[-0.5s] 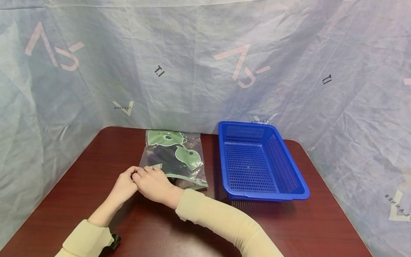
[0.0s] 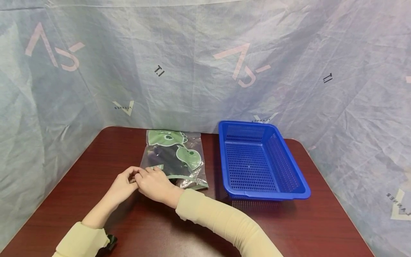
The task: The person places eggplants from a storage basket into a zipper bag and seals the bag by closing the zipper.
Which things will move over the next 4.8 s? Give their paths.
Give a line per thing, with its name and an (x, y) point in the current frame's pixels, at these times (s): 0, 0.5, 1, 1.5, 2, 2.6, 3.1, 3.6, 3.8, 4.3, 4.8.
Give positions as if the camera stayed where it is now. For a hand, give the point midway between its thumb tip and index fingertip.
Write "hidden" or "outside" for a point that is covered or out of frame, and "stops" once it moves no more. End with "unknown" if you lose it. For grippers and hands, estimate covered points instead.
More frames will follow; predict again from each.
right hand: (140, 182) (143, 182) (144, 180) (143, 179) (147, 180) (157, 181) (157, 181) (157, 180) (158, 180) (165, 181) (174, 181)

